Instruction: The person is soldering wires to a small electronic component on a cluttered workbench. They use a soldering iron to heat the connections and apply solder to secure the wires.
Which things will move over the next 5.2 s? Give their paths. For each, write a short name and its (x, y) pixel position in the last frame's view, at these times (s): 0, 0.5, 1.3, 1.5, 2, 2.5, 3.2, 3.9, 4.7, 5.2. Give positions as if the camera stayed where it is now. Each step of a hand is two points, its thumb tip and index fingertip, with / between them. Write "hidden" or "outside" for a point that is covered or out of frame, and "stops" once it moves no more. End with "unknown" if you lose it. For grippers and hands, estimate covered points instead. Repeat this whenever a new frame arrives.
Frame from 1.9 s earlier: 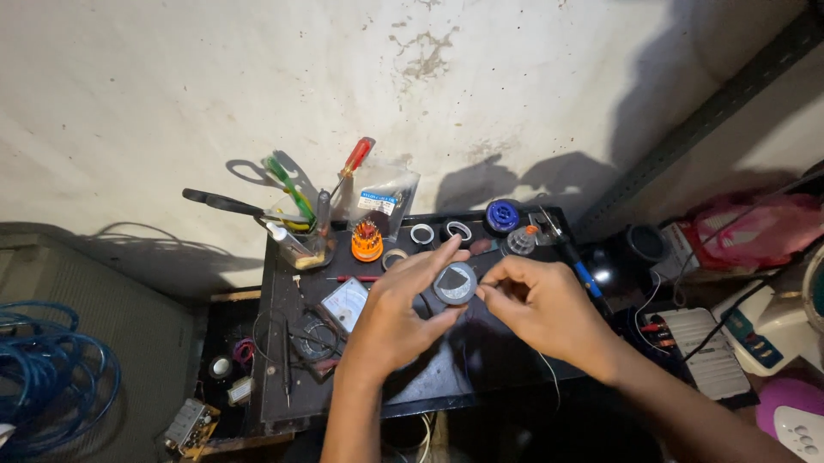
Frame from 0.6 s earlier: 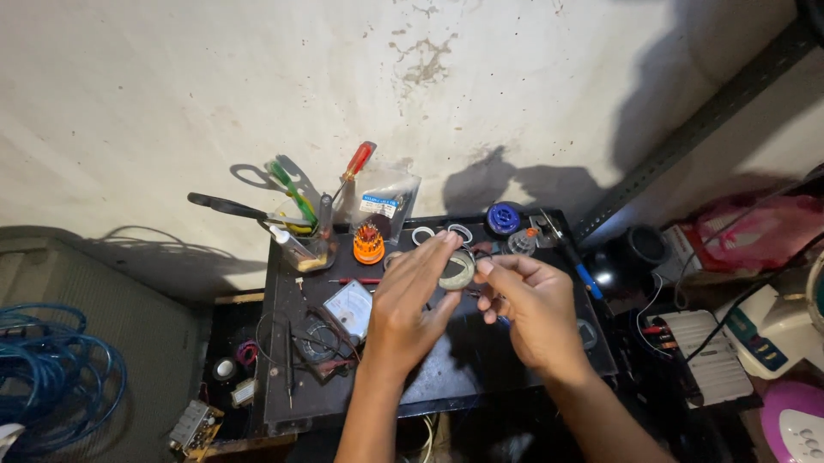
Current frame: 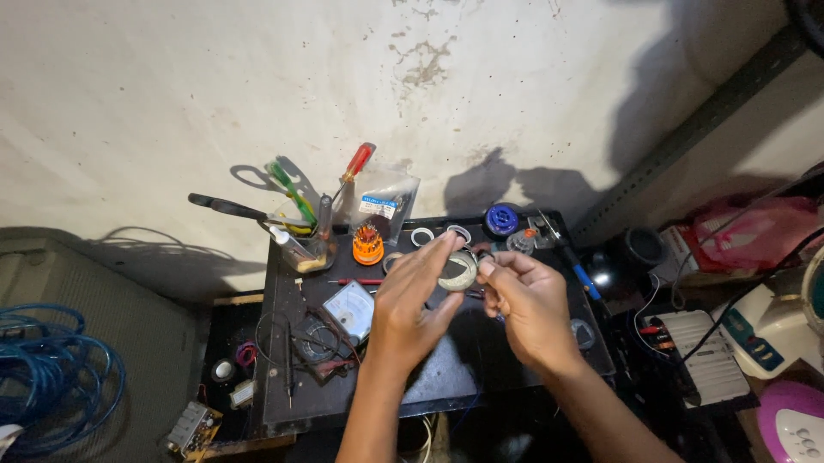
small round speaker: (457, 270) (444, 263) (454, 281) (455, 285) (453, 286) (452, 285) (455, 285) (455, 287) (458, 294) (459, 299)
thin white wire: hidden (553, 409) (538, 355) stops
left hand: (462, 285)/(454, 234) (465, 289)/(421, 220) (471, 304)/(465, 251) (467, 304)/(468, 261) (470, 309)/(468, 265) (468, 310)/(465, 265) (469, 311)/(467, 265) (468, 310)/(470, 267) (469, 317)/(472, 273) (473, 322)/(476, 279)
right hand: (483, 268)/(480, 262) (478, 271)/(475, 260) (492, 268)/(473, 269) (489, 267)/(473, 269) (494, 273)/(483, 281) (492, 280)/(481, 284) (486, 281)/(477, 281) (485, 282)/(472, 282) (485, 290)/(476, 290) (493, 295)/(481, 295)

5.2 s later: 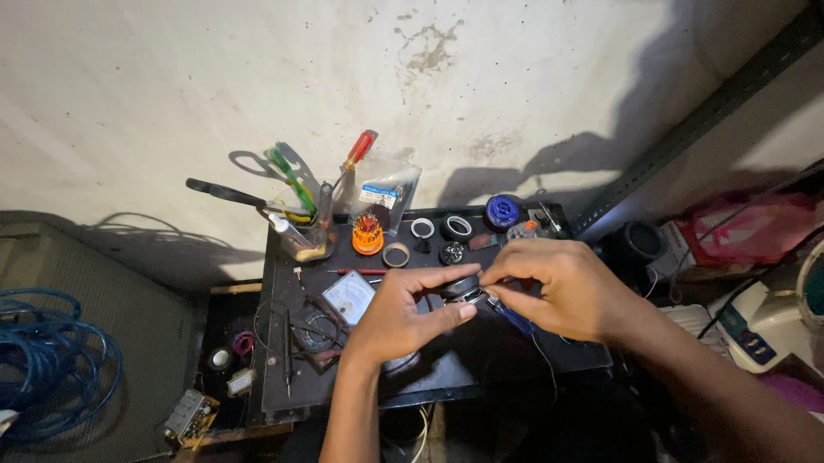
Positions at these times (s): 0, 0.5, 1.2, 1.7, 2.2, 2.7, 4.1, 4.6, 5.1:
small round speaker: (461, 289) (461, 294) (464, 284) (465, 280) (469, 273) (469, 274) (465, 311) (463, 282) (465, 280)
thin white wire: (539, 349) (539, 351) (539, 348) (536, 343) (537, 343) (536, 343) (550, 367) (537, 345) (537, 344)
left hand: (474, 312)/(478, 269) (474, 315)/(481, 274) (474, 312)/(479, 269) (478, 306)/(479, 257) (479, 286)/(486, 252) (476, 286)/(489, 253) (475, 341)/(484, 298) (476, 307)/(477, 259) (467, 297)/(484, 265)
right hand: (495, 285)/(483, 285) (487, 292)/(490, 294) (499, 287)/(497, 283) (500, 278)/(492, 280) (498, 277)/(485, 266) (496, 274)/(489, 265) (488, 305)/(485, 299) (497, 278)/(488, 278) (495, 281)/(486, 289)

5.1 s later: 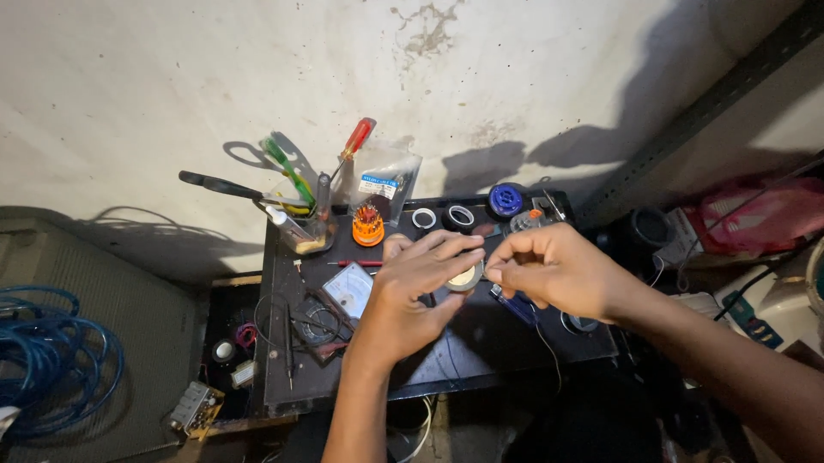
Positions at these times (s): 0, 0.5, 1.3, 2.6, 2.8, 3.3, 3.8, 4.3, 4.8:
left hand: (469, 289)/(486, 258) (467, 291)/(485, 252) (464, 289)/(484, 251) (460, 292)/(478, 249) (460, 293)/(476, 249) (459, 296)/(475, 248) (461, 317)/(469, 251) (471, 299)/(475, 236) (461, 280)/(473, 236)
right hand: (498, 273)/(489, 281) (491, 273)/(487, 276) (490, 272)/(484, 278) (485, 274)/(479, 271) (483, 274)/(479, 273) (483, 273)/(486, 276) (484, 295)/(493, 296) (490, 277)/(484, 271) (486, 267)/(479, 264)

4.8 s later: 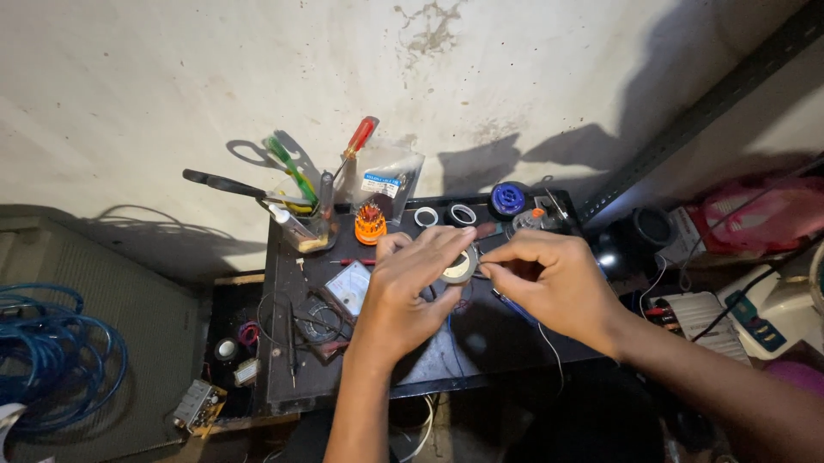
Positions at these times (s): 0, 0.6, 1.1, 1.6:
thin white wire: (543, 334) (540, 333) (550, 350) (546, 344)
left hand: (463, 279)/(476, 234) (461, 281)/(477, 236) (458, 301)/(468, 234) (467, 306)/(466, 237)

